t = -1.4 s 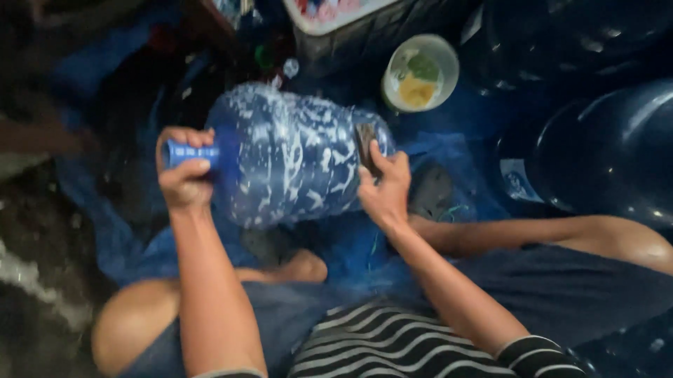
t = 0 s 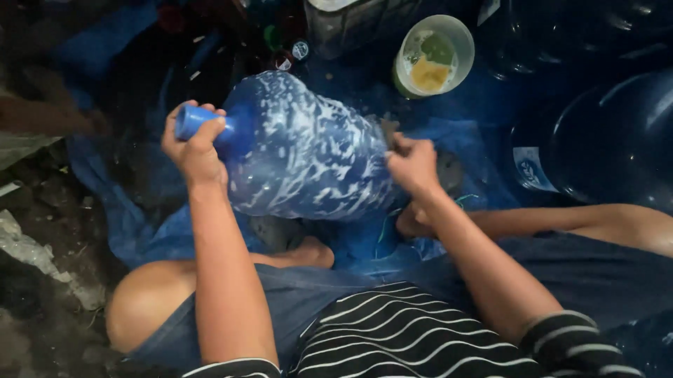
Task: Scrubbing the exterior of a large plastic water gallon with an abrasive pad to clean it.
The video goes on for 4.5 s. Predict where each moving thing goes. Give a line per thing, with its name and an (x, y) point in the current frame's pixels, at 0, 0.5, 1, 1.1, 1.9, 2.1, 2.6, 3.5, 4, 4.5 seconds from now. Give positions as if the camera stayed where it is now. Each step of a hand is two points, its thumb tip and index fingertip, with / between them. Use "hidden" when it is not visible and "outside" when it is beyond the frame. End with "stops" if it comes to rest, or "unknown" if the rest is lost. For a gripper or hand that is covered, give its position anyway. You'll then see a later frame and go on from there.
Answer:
soapy blue water gallon: (300, 152) (293, 162) (298, 162) (299, 166) (302, 161) (298, 161) (305, 162) (305, 167) (304, 171) (385, 128)
dark abrasive scrubbing pad: (390, 136) (377, 147) (368, 141) (379, 147) (383, 165) (395, 173) (371, 163) (372, 139) (427, 121) (536, 33)
left hand: (225, 122)/(194, 105) (218, 125)/(185, 116) (224, 124)/(191, 112) (229, 124)/(196, 113) (216, 146)/(194, 121) (212, 146)/(191, 124) (209, 153)/(191, 130) (223, 156)/(208, 126) (222, 128)/(195, 115) (177, 115)/(190, 109)
right hand: (385, 155)/(390, 134) (374, 161)/(381, 145) (372, 159)/(374, 141) (382, 163)/(384, 145) (377, 186)/(390, 163) (384, 191)/(399, 166) (368, 185)/(382, 160) (376, 163)/(380, 140) (435, 132)/(439, 125) (544, 67)/(534, 41)

